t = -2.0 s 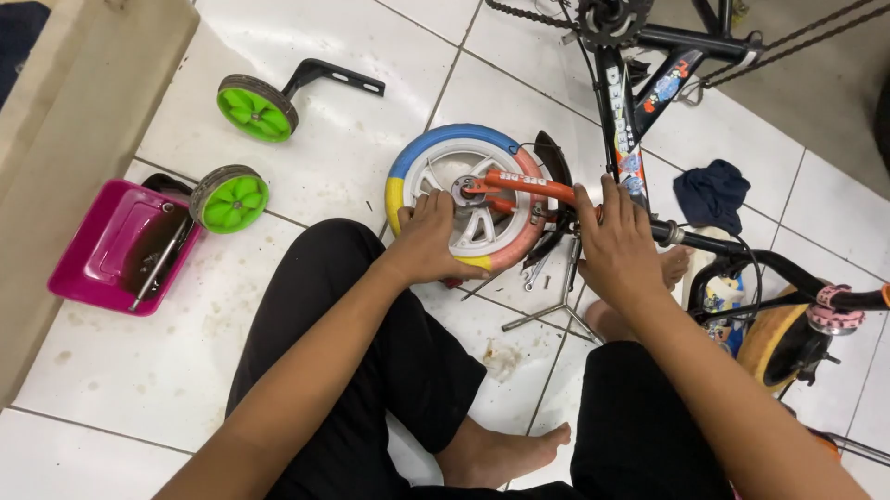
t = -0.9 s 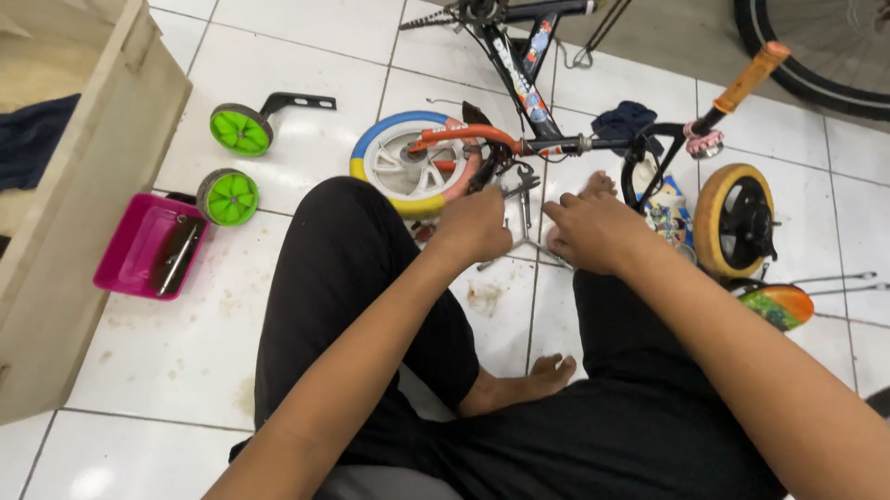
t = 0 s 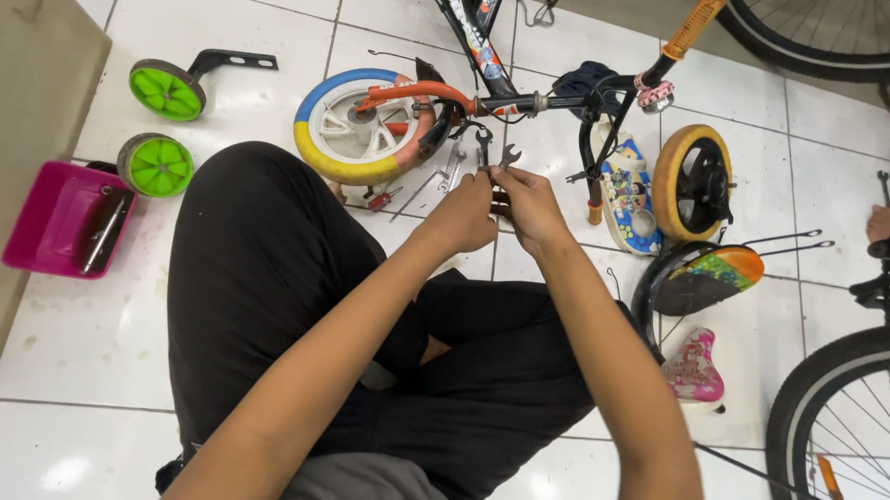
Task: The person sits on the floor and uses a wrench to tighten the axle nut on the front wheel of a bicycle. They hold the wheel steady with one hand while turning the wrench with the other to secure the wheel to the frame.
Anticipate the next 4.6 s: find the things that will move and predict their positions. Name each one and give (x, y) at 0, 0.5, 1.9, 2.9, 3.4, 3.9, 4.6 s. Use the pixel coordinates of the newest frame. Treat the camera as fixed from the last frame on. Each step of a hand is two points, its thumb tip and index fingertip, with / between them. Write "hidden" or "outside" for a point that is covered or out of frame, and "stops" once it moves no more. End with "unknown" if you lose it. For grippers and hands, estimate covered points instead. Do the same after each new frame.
small black children's bicycle with orange fork and multicolored front wheel: (484, 58) (484, 58) (484, 30) (524, 52) (513, 27) (530, 33) (513, 12)
dark open-ended wrench: (499, 172) (462, 204) (450, 196) stops
left hand: (487, 216)/(485, 192) (447, 218)/(448, 203) (440, 150)/(407, 132) (449, 146)/(429, 121) (413, 71)/(416, 35) (427, 49)/(426, 33) (380, 19)/(363, 14)
right hand: (486, 166)/(484, 170) (454, 205)/(461, 200) (585, 46)/(579, 53) (647, 2)/(639, 22) outside (543, 77)/(559, 32) (505, 55)/(526, 25)

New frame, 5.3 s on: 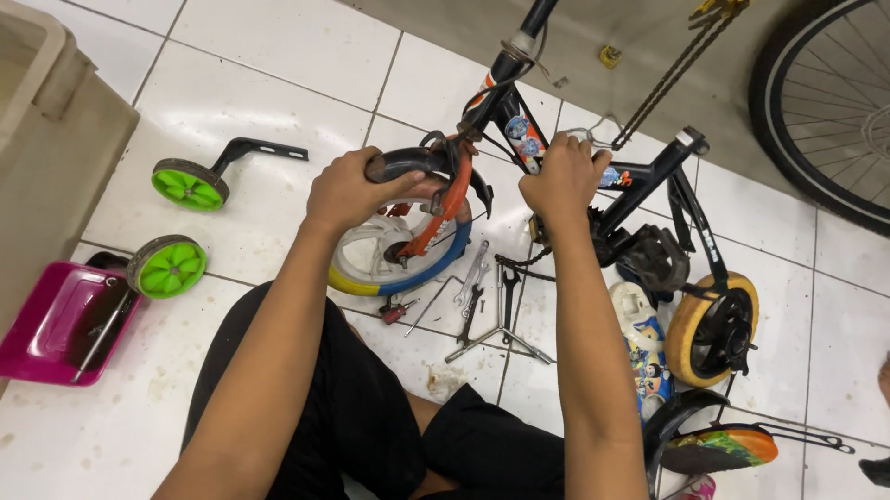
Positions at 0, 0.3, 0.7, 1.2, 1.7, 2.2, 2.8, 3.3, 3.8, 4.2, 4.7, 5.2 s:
small black children's bicycle with orange fork and multicolored front wheel: (542, 160) (523, 140) (505, 134) (505, 147) (505, 154) (512, 175) (528, 182) (525, 178) (515, 172) stops
left hand: (420, 178)/(389, 176) (405, 163)/(378, 185) (410, 163)/(379, 186) (416, 178)/(382, 179) (418, 186)/(380, 159) (401, 162)/(374, 151) (438, 248)/(409, 215) (447, 236)/(428, 226) (432, 233)/(415, 222) (423, 240)/(414, 229) stops
right hand: (535, 174)/(552, 155) (519, 150)/(531, 137) (502, 148)/(511, 136) (511, 166)/(516, 154) (499, 183)/(511, 144) (419, 249)/(441, 224) (464, 282)/(472, 260) (601, 266)/(631, 282) (628, 231)/(621, 222) (619, 220)/(623, 219) (624, 257)/(628, 264) (600, 233)/(594, 226)

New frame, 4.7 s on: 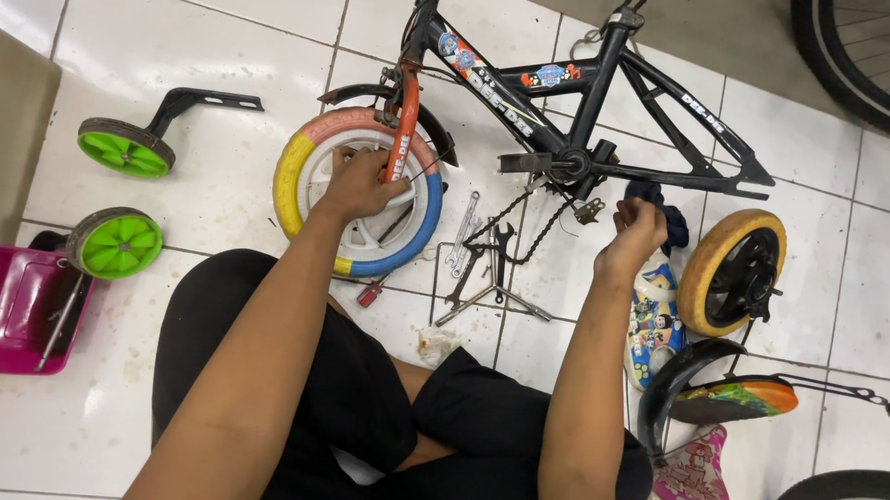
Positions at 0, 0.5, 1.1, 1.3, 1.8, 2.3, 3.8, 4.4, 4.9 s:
small black children's bicycle with orange fork and multicolored front wheel: (508, 103) (506, 104) (506, 103) (508, 101) (510, 101) (516, 106) (520, 114) stops
dark open-ended wrench: (464, 278) (464, 278) (464, 278) (464, 278) (464, 278) (464, 278) (467, 276) (472, 268) (464, 255)
left hand: (406, 185)/(390, 184) (405, 190)/(390, 186) (409, 191)/(393, 187) (409, 190)/(396, 186) (413, 188)/(397, 183) (407, 191)/(391, 164) (364, 182)/(388, 193) (366, 185)/(372, 188) (365, 183)/(377, 166)
right hand: (637, 199)/(642, 207) (611, 173)/(604, 165) (608, 144)/(595, 136) (595, 159)/(580, 154) (606, 227)/(602, 225) (509, 277)/(499, 262) (461, 279)/(474, 282) (459, 281)/(476, 283) (474, 268)/(468, 257)

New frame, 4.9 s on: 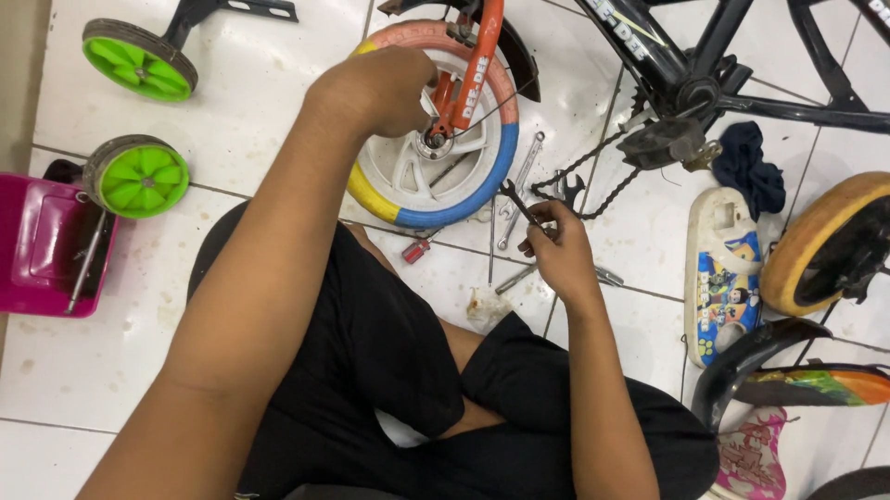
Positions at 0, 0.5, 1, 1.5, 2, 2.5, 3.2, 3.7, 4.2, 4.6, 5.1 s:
dark open-ended wrench: (527, 212) (460, 172) (456, 175) (450, 176) (450, 176) (455, 174) (430, 177) (489, 181) (519, 166) (475, 169) (449, 166)
left hand: (416, 119)/(429, 98) (425, 121)/(442, 118) (427, 122)/(438, 119) (433, 116)/(443, 114) (430, 117)/(441, 117) (427, 119)/(437, 113) (428, 121)/(437, 113) (452, 102)/(455, 91) (494, 196)/(497, 201) (426, 83)/(438, 31) (428, 123)/(433, 122)
right hand: (535, 228)/(527, 214) (471, 189)/(464, 187) (461, 189)/(460, 185) (452, 194)/(445, 197) (452, 191)/(451, 193) (456, 186)/(452, 195) (423, 190)/(407, 218) (501, 198)/(505, 195) (519, 146)/(517, 153) (472, 166)/(464, 173) (449, 161)/(440, 170)

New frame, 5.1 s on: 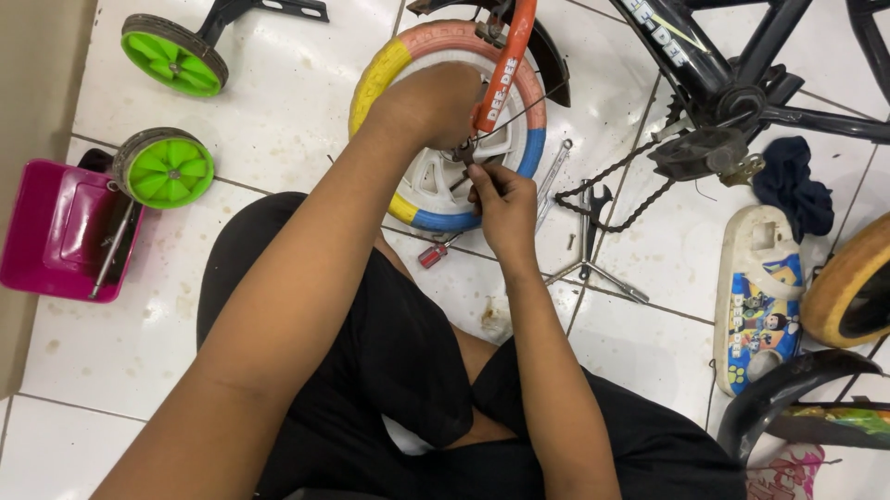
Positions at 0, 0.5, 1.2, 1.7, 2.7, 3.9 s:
dark open-ended wrench: (473, 172) (466, 173) (498, 145) (468, 179) (456, 179) (455, 180)
right hand: (474, 167)/(463, 176) (464, 168)/(457, 185) (494, 142)/(513, 153) (468, 179)/(464, 197) (457, 170)/(447, 185) (456, 173)/(442, 181)

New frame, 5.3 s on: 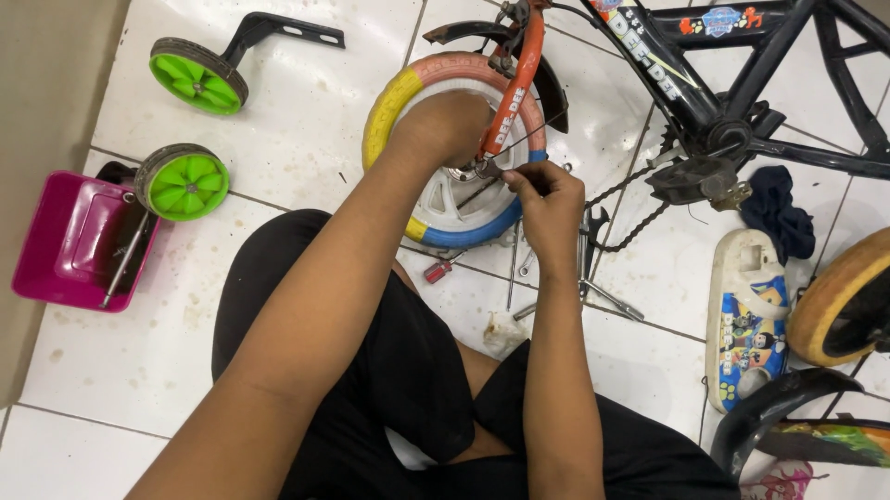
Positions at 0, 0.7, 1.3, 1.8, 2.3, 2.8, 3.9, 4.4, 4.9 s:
dark open-ended wrench: (509, 176) (458, 199) (448, 197) (476, 194) (513, 187) (452, 192) (443, 191) stops
left hand: (458, 146)/(467, 153) (457, 154)/(464, 150) (461, 146)/(467, 150) (454, 145)/(466, 150) (467, 149)/(468, 144) (487, 142)/(470, 146) (464, 145)/(469, 149) stops
right hand: (506, 175)/(511, 178) (445, 195)/(444, 186) (442, 188)/(443, 190) (470, 197)/(473, 194) (514, 186)/(511, 179) (449, 192)/(440, 187) (440, 180)/(432, 178) (441, 182)/(437, 193) (440, 177)/(430, 182)

